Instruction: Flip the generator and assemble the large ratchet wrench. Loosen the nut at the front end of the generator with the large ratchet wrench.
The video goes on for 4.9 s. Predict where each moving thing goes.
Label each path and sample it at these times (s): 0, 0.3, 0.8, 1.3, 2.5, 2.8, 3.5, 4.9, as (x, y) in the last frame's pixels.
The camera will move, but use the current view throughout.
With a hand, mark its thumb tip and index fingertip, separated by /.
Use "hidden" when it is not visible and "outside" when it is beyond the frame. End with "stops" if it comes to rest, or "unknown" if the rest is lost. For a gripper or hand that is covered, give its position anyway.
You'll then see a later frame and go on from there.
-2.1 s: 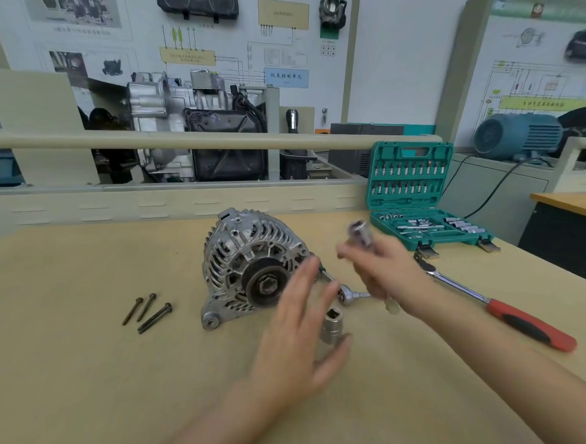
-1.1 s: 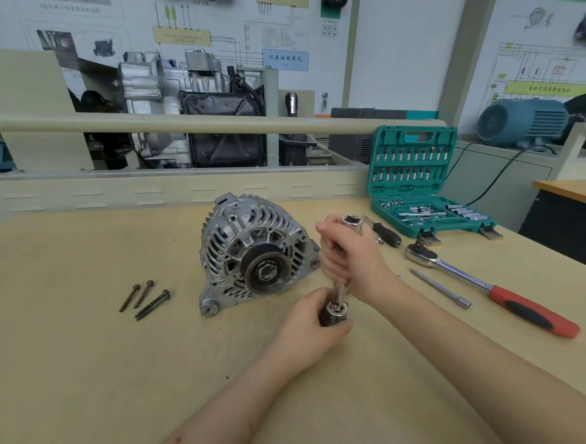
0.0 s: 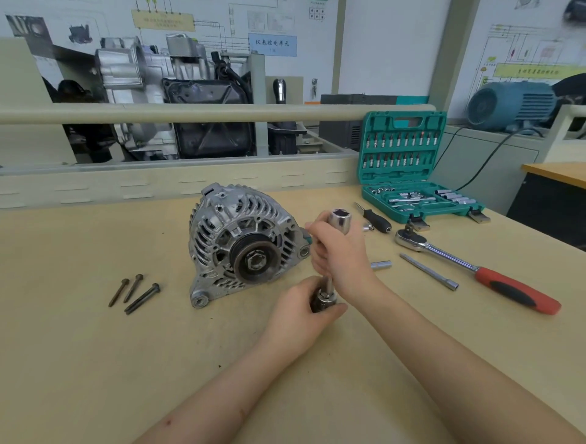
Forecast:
large red-handled ratchet wrench: (477, 271) (477, 271) (477, 271) (424, 244) (462, 236) (464, 232) (517, 315) (459, 277)
thick chrome extension bar: (333, 254) (328, 257) (325, 257) (326, 257) (323, 260) (325, 266) (305, 322) (288, 294)
large chrome socket: (323, 299) (321, 300) (321, 301) (323, 303) (321, 312) (323, 313) hidden (259, 270)
left hand: (343, 305)/(334, 298) (340, 308)/(336, 301) (342, 293)/(340, 295) (342, 286)/(338, 296) (337, 285)/(324, 306) (340, 287)/(326, 309) (316, 264)/(296, 264) (278, 298)/(302, 304)
right hand: (303, 227)/(324, 238) (296, 233)/(318, 241) (374, 217)/(379, 210) (434, 251)/(432, 248) (326, 198)/(358, 226) (327, 206)/(379, 227) (349, 440)/(391, 371) (347, 383)/(368, 316)

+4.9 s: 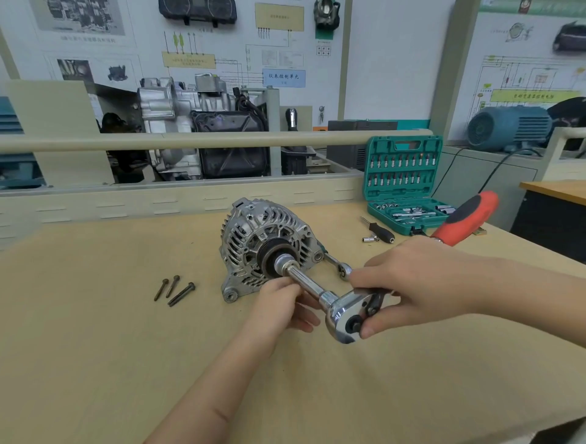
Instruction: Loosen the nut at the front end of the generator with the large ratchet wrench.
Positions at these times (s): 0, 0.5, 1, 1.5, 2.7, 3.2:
large red-handled ratchet wrench: (426, 249) (422, 268) (408, 317) (393, 335) (387, 239) (380, 241)
thick chrome extension bar: (308, 283) (311, 290) (309, 309) (310, 315) (305, 291) (302, 297)
left hand: (298, 291)/(318, 295) (317, 272)/(332, 286) (321, 285)/(323, 301) (323, 290)/(323, 308) (299, 266)/(316, 287) (315, 272)/(305, 291)
right hand: (357, 339)/(371, 294) (352, 344)/(373, 312) (345, 376)/(356, 334) (379, 351)/(383, 336) (333, 269)/(344, 274) (340, 240)/(337, 253)

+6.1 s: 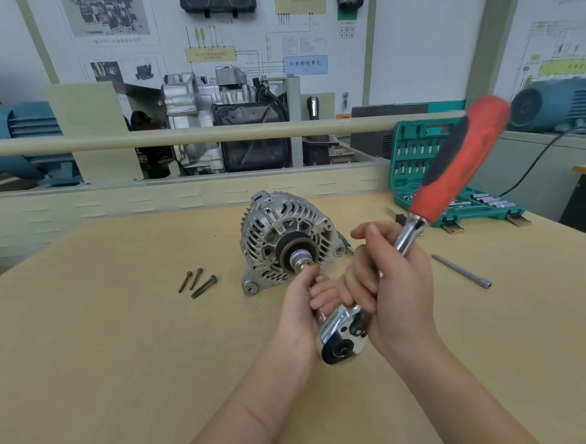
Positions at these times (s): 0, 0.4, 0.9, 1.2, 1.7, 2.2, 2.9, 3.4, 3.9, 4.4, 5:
silver generator (alternator): (287, 238) (287, 238) (287, 238) (287, 238) (287, 238) (287, 238) (287, 238) (287, 238) (287, 238) (288, 236) (276, 252)
large red-handled ratchet wrench: (412, 231) (288, 244) (428, 229) (417, 217) (443, 229) (475, 265) (466, 227) (451, 236) (505, 271) stops
thick chrome extension bar: hidden hidden hidden (321, 284) (324, 290) (328, 293) (333, 293) (337, 295) (338, 294) (336, 292) (355, 308)
large chrome socket: hidden hidden hidden (305, 261) (305, 263) (306, 261) (312, 261) (313, 261) (308, 261) (304, 260) (312, 277)
right hand: (358, 226)/(352, 241) (255, 269)/(266, 282) (381, 218)/(373, 228) (363, 302)/(398, 300) (347, 346)/(385, 299) (412, 333)/(436, 306) (473, 236)/(463, 230) (452, 236)/(450, 232) (332, 292)/(336, 305) (329, 299)/(335, 302) (348, 310)/(348, 317)

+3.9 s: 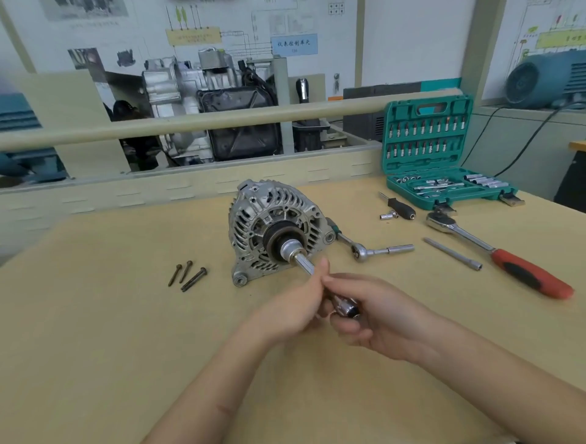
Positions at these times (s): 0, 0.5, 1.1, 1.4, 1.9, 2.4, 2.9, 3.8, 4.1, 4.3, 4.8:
silver generator (alternator): (277, 227) (276, 226) (263, 241) (263, 248) (272, 249) (273, 249) (271, 248) (269, 250) (259, 248) stops
thick chrome extension bar: (323, 283) (322, 280) (340, 296) (336, 311) (333, 303) (338, 308) (305, 280) (310, 277) (350, 299) (348, 302) (318, 278)
large chrome socket: (292, 250) (289, 249) (295, 267) (293, 274) (295, 275) (296, 276) (294, 272) (298, 268) (299, 270) (298, 270) (304, 267)
left hand: (324, 249)/(332, 306) (263, 268)/(248, 270) (250, 297)/(237, 299) (253, 254)/(196, 201) (293, 245)/(273, 195) (294, 245)/(272, 198) (294, 244)/(272, 197) (297, 241)/(276, 198) (300, 287)/(303, 235) (296, 285)/(290, 225) (296, 263)/(296, 237)
right hand: (317, 281)/(321, 294) (314, 287)/(320, 291) (332, 298)/(333, 305) (324, 299)/(315, 312) (326, 303)/(325, 320) (310, 299)/(314, 302) (336, 298)/(301, 247) (328, 288)/(315, 266) (320, 277)/(311, 292) (304, 276)/(303, 306) (338, 284)/(327, 281)

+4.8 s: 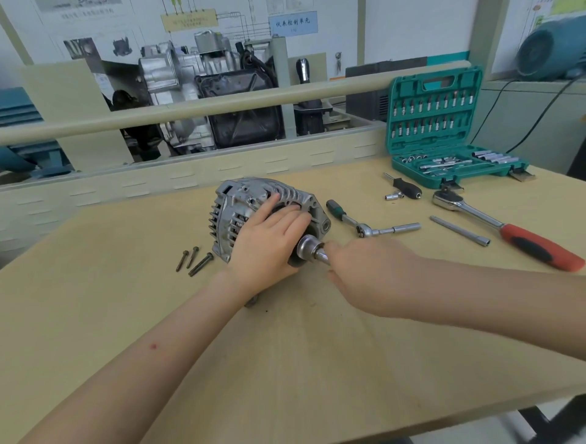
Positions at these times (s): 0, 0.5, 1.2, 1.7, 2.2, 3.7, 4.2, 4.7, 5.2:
thick chrome extension bar: (324, 257) (328, 250) (327, 252) (358, 288) (325, 253) (371, 268) (370, 269) (369, 270) (364, 271)
right hand: (344, 263)/(333, 260) (347, 252)/(349, 258) (344, 256)/(347, 268) (321, 270)/(312, 273) (333, 254)/(331, 254) (316, 251)/(333, 267) unknown

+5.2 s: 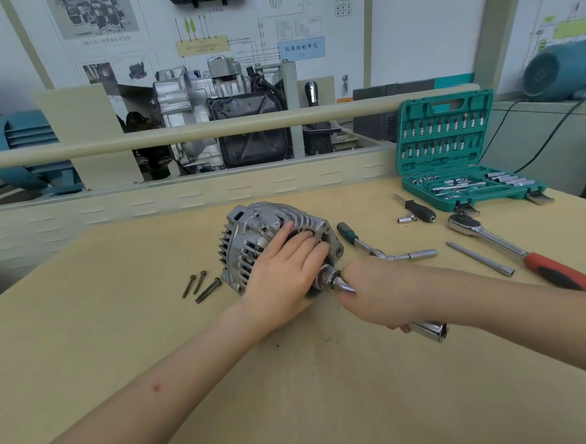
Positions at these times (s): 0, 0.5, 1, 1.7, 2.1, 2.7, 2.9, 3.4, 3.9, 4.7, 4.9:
thick chrome extension bar: (385, 308) (377, 318) (384, 328) (364, 299) (374, 318) (350, 293) (363, 344) (388, 325) (391, 326) (376, 324) (381, 322)
large chrome socket: (327, 277) (325, 280) (327, 284) (326, 279) (326, 282) (331, 281) (322, 287) (340, 292) (330, 285) (322, 282) (324, 282)
right hand: (342, 284)/(360, 302) (333, 297)/(344, 310) (333, 292)/(340, 324) (346, 292)/(360, 307) (333, 293)/(338, 306) (362, 297)/(348, 288) (327, 314)/(331, 312) (361, 318)/(355, 307) (367, 335)/(345, 314) (367, 320)/(329, 297) (359, 316)/(331, 294)

